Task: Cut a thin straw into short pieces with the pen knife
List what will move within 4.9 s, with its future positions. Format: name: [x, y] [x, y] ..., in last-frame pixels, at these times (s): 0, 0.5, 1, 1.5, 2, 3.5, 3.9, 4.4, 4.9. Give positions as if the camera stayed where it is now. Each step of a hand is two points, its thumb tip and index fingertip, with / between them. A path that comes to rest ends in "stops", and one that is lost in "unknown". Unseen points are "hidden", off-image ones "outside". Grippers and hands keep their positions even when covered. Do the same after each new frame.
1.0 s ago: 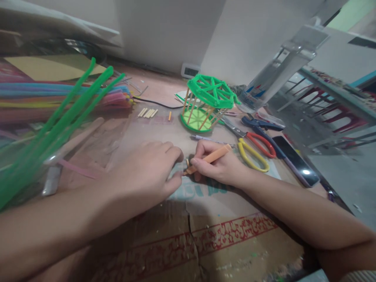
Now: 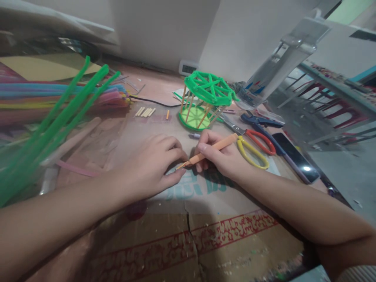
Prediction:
orange pen-shaped tool: [210, 151] [215, 142] [205, 154] [206, 151] [209, 151] [205, 153] stops
short orange stick piece: [180, 167] [177, 166] [173, 163] [175, 164] [184, 167] [177, 161] stops
left hand: [185, 168]/[185, 165] [177, 167]/[186, 163] [171, 169]/[174, 162] [173, 165]/[169, 165] [183, 178]/[173, 163] [174, 163]/[171, 162] [174, 163]/[170, 161] [174, 163]/[168, 163] [173, 165]/[167, 164]
right hand: [191, 143]/[202, 154] [201, 132]/[207, 144] [182, 158]/[193, 157] [186, 150]/[195, 154] [191, 148]/[197, 154] [186, 154]/[193, 158] [185, 155]/[194, 157] stops

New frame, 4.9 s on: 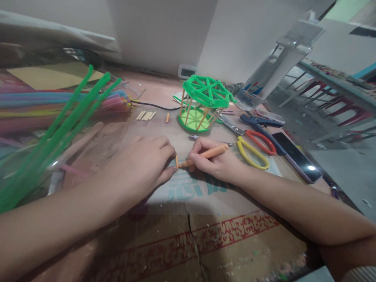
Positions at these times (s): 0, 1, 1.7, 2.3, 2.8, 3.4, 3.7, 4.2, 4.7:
short orange stick piece: [177, 161] [175, 169] [176, 169] [177, 169] [175, 168] [175, 168] [175, 168] [176, 163] [176, 164]
left hand: [174, 166]/[167, 166] [179, 158]/[177, 162] [181, 160]/[178, 162] [182, 160]/[178, 162] [176, 158]/[176, 162] [177, 158]/[174, 162] [177, 158]/[174, 163] [175, 171]/[175, 158] [175, 171]/[175, 162]
right hand: [185, 159]/[194, 161] [181, 164]/[191, 166] [182, 163]/[192, 165] [182, 164]/[192, 166] [181, 163]/[191, 164] [179, 168]/[190, 167] [181, 165]/[191, 166] [182, 162]/[192, 164] [182, 158]/[191, 159]

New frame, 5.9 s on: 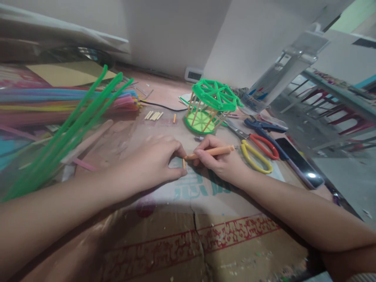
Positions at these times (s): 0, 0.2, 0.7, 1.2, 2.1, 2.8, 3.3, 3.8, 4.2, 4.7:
right hand: [192, 152]/[200, 156] [191, 152]/[199, 156] [191, 153]/[198, 156] [193, 152]/[200, 157] [193, 149]/[202, 155] [193, 148]/[201, 154] [193, 149]/[201, 154] [193, 149]/[201, 155] [193, 150]/[200, 154] [189, 160]/[199, 162]

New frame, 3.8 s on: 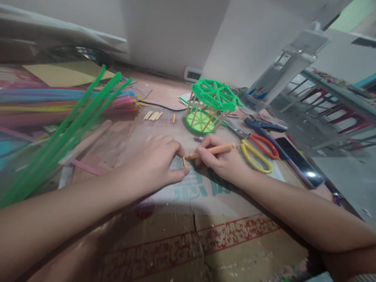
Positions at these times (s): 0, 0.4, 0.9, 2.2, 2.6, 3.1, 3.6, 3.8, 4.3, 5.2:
orange pen-shaped tool: [210, 151] [210, 152] [210, 157] [208, 158] [209, 160] [208, 160] [207, 161] [207, 161] [207, 160] [221, 140]
short orange stick piece: [184, 162] [183, 163] [182, 164] [181, 165] [182, 165] [181, 164] [180, 168] [180, 169] [180, 169] [170, 124]
left hand: [185, 170]/[181, 158] [182, 170]/[178, 161] [181, 172]/[175, 163] [177, 172]/[170, 167] [178, 170]/[174, 167] [176, 171]/[170, 169] unknown
right hand: [193, 150]/[201, 155] [192, 150]/[200, 154] [189, 161]/[199, 162] [188, 163]/[198, 164] [186, 166]/[198, 164] [187, 167]/[196, 166] [187, 166]/[195, 167] [187, 166]/[195, 167] [188, 164]/[196, 166] [207, 132]/[210, 143]

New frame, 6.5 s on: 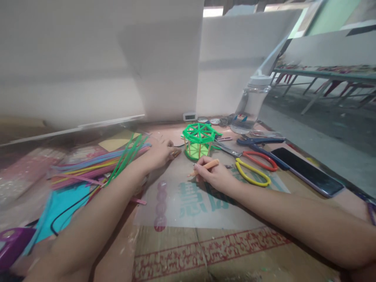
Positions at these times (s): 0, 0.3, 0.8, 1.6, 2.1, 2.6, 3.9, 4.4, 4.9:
orange pen-shaped tool: [204, 168] [212, 165] [205, 172] [203, 176] [204, 175] [205, 182] [204, 182] [212, 163] [217, 165]
short orange stick piece: hidden [182, 165] [189, 193] [186, 190] [188, 193] [188, 194] [189, 195] [191, 191] [180, 170]
left hand: [174, 155]/[180, 154] [182, 168]/[182, 164] [189, 200]/[189, 187] [179, 198]/[183, 205] [184, 198]/[187, 200] [184, 197]/[187, 201] [184, 198]/[187, 201] [189, 191]/[190, 187] [183, 174]/[181, 170]
right hand: [191, 167]/[198, 172] [198, 160]/[201, 168] [193, 171]/[199, 177] [191, 177]/[196, 182] [192, 177]/[198, 181] [191, 186]/[197, 190] [192, 184]/[200, 187] [200, 158]/[206, 166] [205, 158]/[207, 167]

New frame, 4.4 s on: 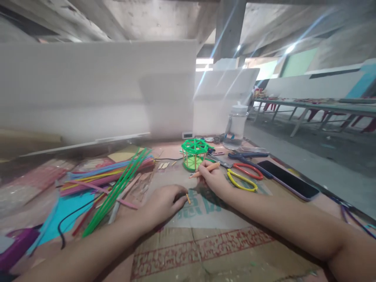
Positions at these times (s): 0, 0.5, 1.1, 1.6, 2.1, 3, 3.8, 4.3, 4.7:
orange pen-shaped tool: [206, 170] [209, 170] [205, 177] [203, 177] [224, 166] [209, 182] [207, 184] [208, 184] [208, 188]
short orange stick piece: [188, 198] [178, 179] [178, 164] stops
short pale stick piece: [166, 165] [166, 165] hidden hidden [195, 200] [194, 197] stops
left hand: [186, 197]/[187, 196] [181, 183]/[179, 180] [170, 162]/[173, 160] [169, 168]/[169, 166] [198, 210]/[198, 203] [195, 207]/[194, 197] [195, 208]/[190, 202] stops
right hand: [195, 165]/[200, 173] [199, 164]/[201, 173] [194, 175]/[195, 181] [194, 174]/[195, 181] [208, 162]/[208, 174] [197, 184]/[205, 186] [194, 187]/[201, 190] [196, 189]/[202, 191] [196, 195]/[203, 195]

